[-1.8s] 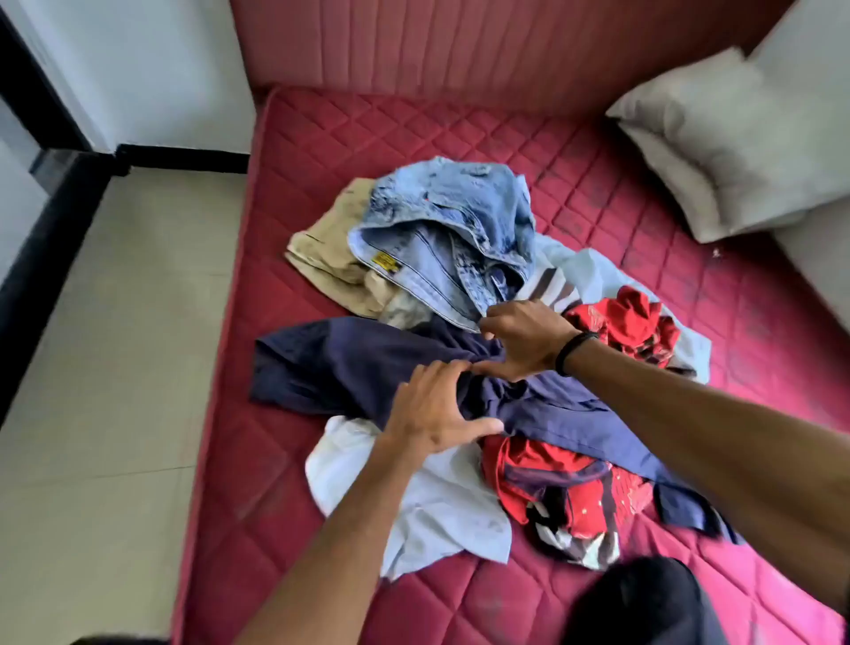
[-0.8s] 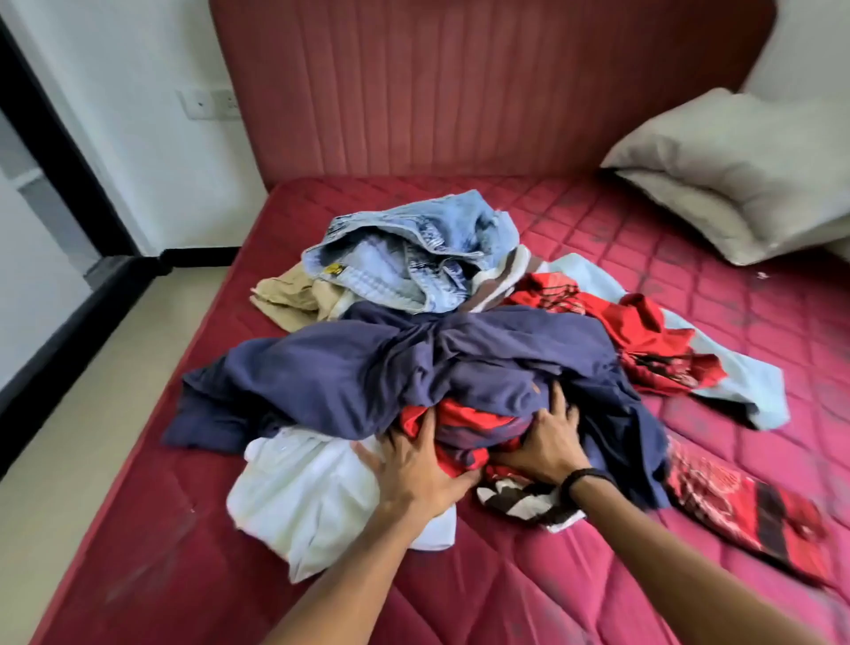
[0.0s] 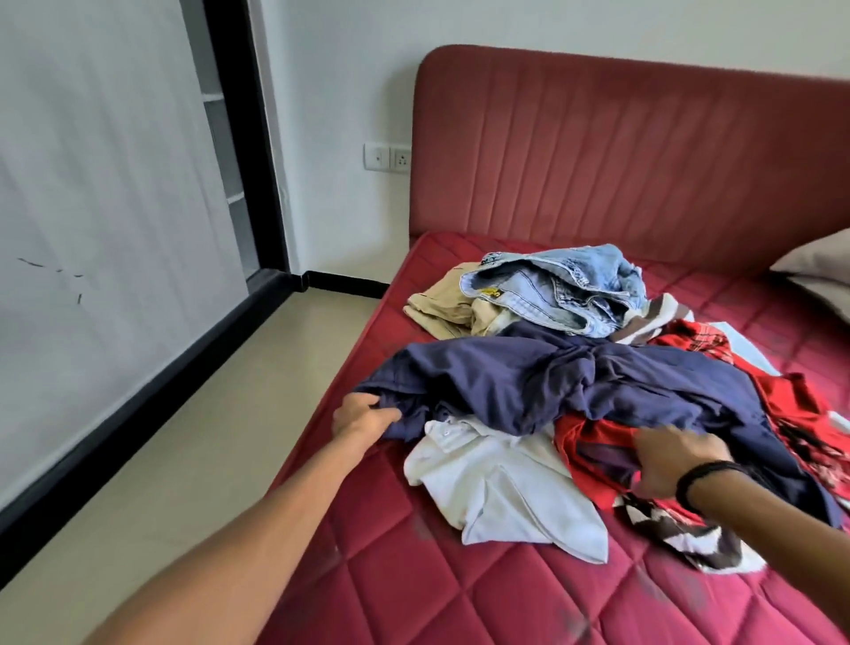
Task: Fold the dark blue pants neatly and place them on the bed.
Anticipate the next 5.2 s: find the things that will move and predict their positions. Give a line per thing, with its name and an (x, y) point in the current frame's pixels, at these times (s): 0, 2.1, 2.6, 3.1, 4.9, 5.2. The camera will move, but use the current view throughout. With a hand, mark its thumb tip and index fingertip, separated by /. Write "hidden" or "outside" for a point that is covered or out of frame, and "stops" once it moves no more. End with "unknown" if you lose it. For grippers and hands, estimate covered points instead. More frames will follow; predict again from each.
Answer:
dark blue pants: (584, 386) hidden hidden hidden outside (642, 451)
red patterned shirt: (611, 452) hidden hidden (795, 493) stops

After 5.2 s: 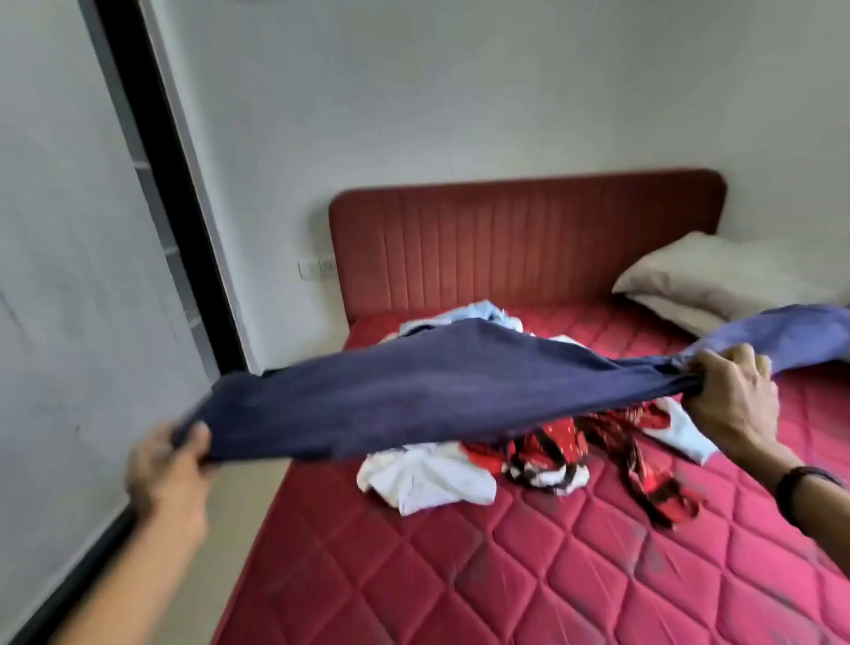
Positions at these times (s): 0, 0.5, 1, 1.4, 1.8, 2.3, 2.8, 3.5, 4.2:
dark blue pants: (465, 386) (528, 520) (480, 527) (488, 530) (458, 532) (518, 539) (518, 539) (539, 564) (543, 554)
left hand: (216, 429)/(208, 425) (311, 579)/(284, 564) (473, 541)/(468, 534) (591, 546)/(588, 533) (553, 610)/(552, 575) (463, 581)/(462, 551) (541, 498)/(545, 496) (567, 510)/(564, 499) (557, 503)/(559, 489)
right hand: (701, 402)/(700, 377) (702, 501)/(723, 515) (740, 505)/(771, 521) (790, 518)/(785, 512) (750, 547)/(748, 511) (639, 555)/(629, 523) (696, 457)/(668, 443) (782, 480)/(777, 481) (796, 519)/(779, 498)

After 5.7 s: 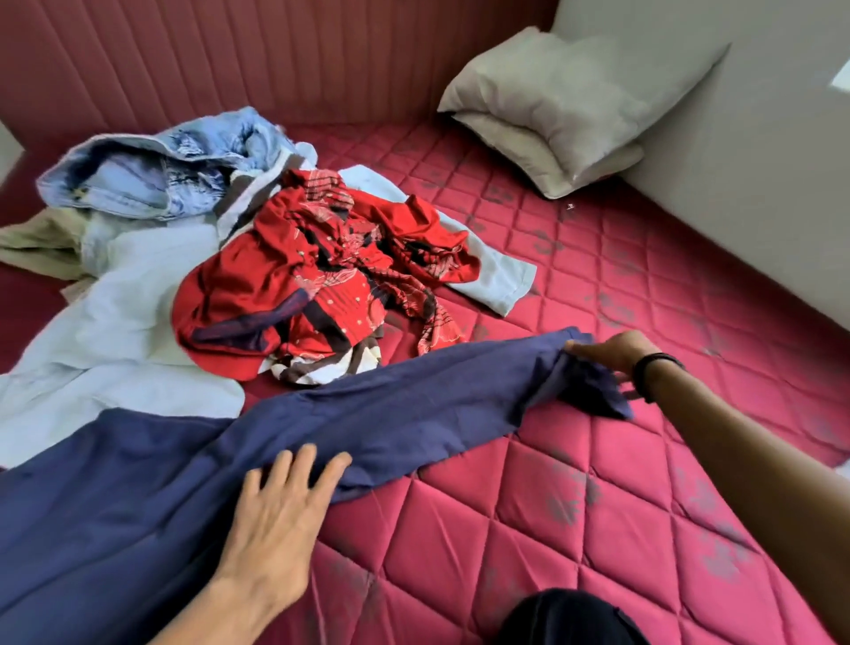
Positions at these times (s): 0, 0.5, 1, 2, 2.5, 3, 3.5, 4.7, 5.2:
dark blue pants: (292, 439) (204, 505) (137, 624) (132, 584) (130, 589) (253, 534) (38, 632) (432, 415) (603, 416)
left hand: (249, 577)/(320, 475) (310, 553)/(353, 490) (242, 483)/(331, 503) outside outside outside/(119, 599) outside (326, 447)/(378, 468) (556, 416)/(524, 406)

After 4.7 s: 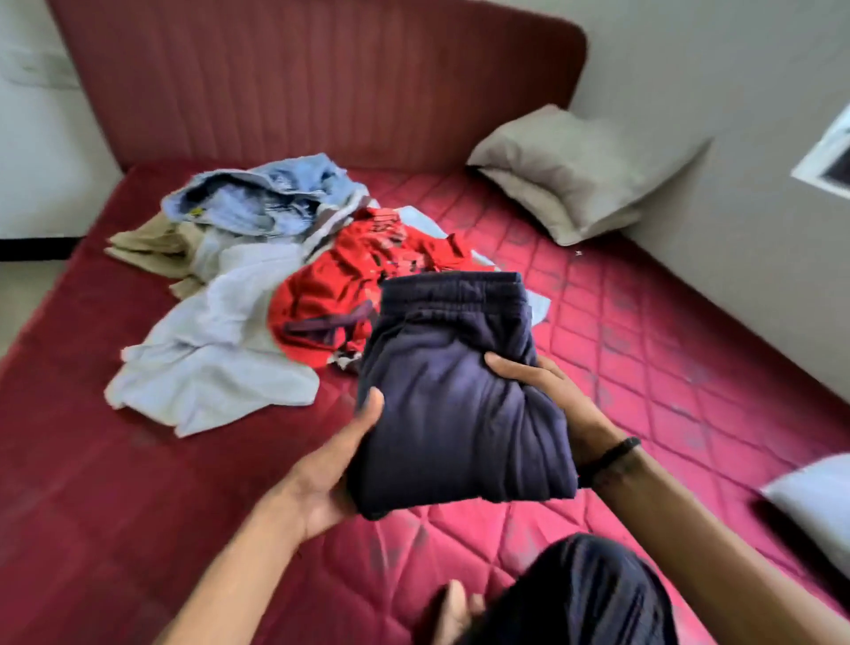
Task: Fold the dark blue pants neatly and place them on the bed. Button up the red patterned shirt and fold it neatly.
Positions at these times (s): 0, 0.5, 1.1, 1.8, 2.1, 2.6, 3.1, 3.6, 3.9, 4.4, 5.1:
dark blue pants: (462, 399) (597, 415) (602, 405) (604, 411) (600, 402) (596, 410) (581, 403) (536, 402) stops
red patterned shirt: (352, 279) (352, 279) (352, 279) (352, 279) (352, 279) (352, 279) (352, 279) (352, 279) (352, 279) (366, 278) (370, 288)
left hand: (399, 404)/(429, 428) (550, 418)/(523, 411) (564, 475)/(562, 422) (509, 452)/(517, 445) (505, 444)/(512, 435) (490, 436)/(501, 435) (488, 450)/(500, 444) (390, 432)/(389, 419) (258, 416)/(251, 403) (214, 401)/(198, 377) (187, 378)/(175, 361)
right hand: (489, 363)/(476, 355) (645, 418)/(668, 420) (630, 450)/(668, 454) (673, 476)/(670, 488) (652, 459)/(666, 475) (660, 497)/(672, 494) (605, 422)/(611, 386) (563, 425)/(581, 406) (430, 429)/(423, 396) (297, 352)/(295, 277) (338, 372)/(316, 351)

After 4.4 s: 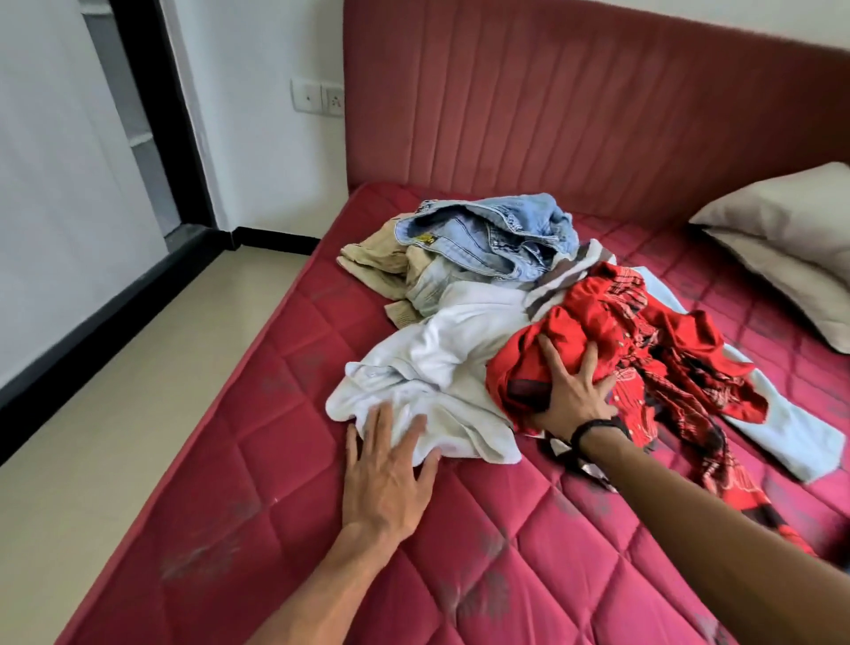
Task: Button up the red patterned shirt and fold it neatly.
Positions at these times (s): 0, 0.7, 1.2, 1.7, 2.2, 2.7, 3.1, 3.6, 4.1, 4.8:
red patterned shirt: (618, 352) (633, 371) (624, 372) (673, 386) outside (529, 432) hidden (195, 552) (626, 405) (683, 169)
left hand: (437, 451)/(420, 415) (411, 413)/(402, 390) (405, 454)/(392, 429) (634, 410)/(588, 283) unknown
right hand: (519, 417)/(541, 333) (583, 469)/(555, 430) (523, 470)/(553, 394) (709, 270)/(702, 308) unknown

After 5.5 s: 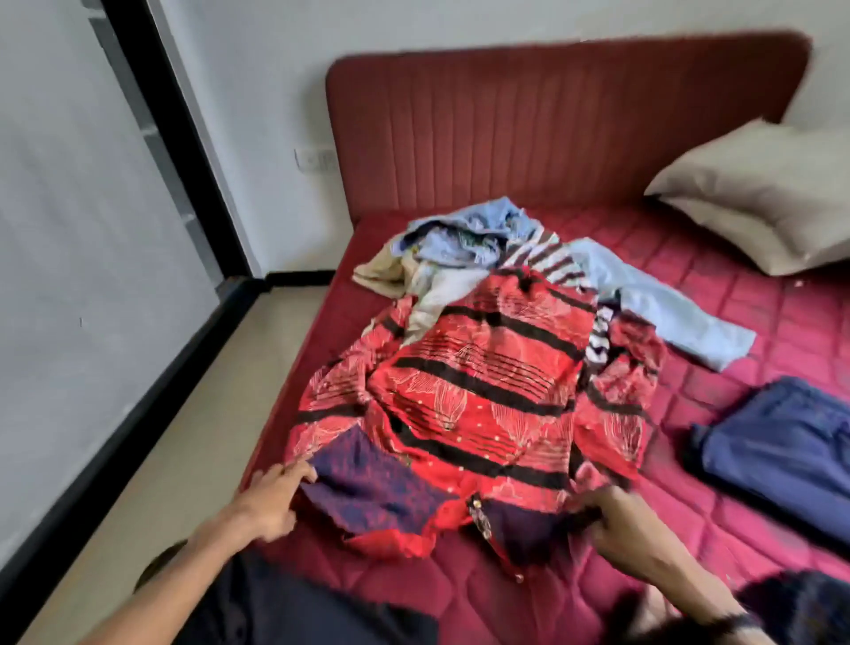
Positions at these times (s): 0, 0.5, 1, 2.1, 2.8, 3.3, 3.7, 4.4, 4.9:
red patterned shirt: (478, 406) (477, 394) (512, 378) (481, 413) (483, 405) (489, 408) (480, 407) stops
left hand: (291, 511)/(315, 474) (403, 594)/(405, 494) (322, 390)/(336, 403) (422, 525)/(418, 500) (440, 517)/(445, 519) (462, 527)/(464, 535) (458, 520)/(457, 516) (467, 536)/(472, 528) (472, 551)/(470, 534)
right hand: (600, 533)/(565, 520) (507, 565)/(516, 503) (549, 421)/(580, 401) (487, 526)/(488, 504) (498, 580)/(478, 575) (476, 539)/(472, 537) (474, 536)/(468, 529) (479, 539)/(471, 535) (479, 544)/(476, 539)

